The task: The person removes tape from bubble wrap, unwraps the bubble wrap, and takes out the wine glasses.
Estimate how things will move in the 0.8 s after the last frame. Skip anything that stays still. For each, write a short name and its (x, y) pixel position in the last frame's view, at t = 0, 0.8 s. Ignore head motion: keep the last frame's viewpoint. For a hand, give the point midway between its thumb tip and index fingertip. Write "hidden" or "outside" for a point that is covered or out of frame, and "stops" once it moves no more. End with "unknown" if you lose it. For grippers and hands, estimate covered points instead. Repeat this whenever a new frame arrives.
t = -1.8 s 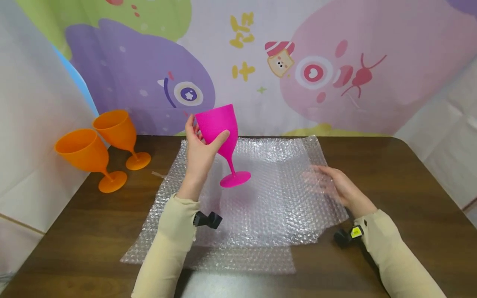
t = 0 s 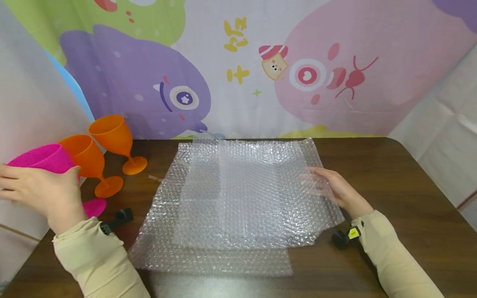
left hand: (45, 162) (52, 177)

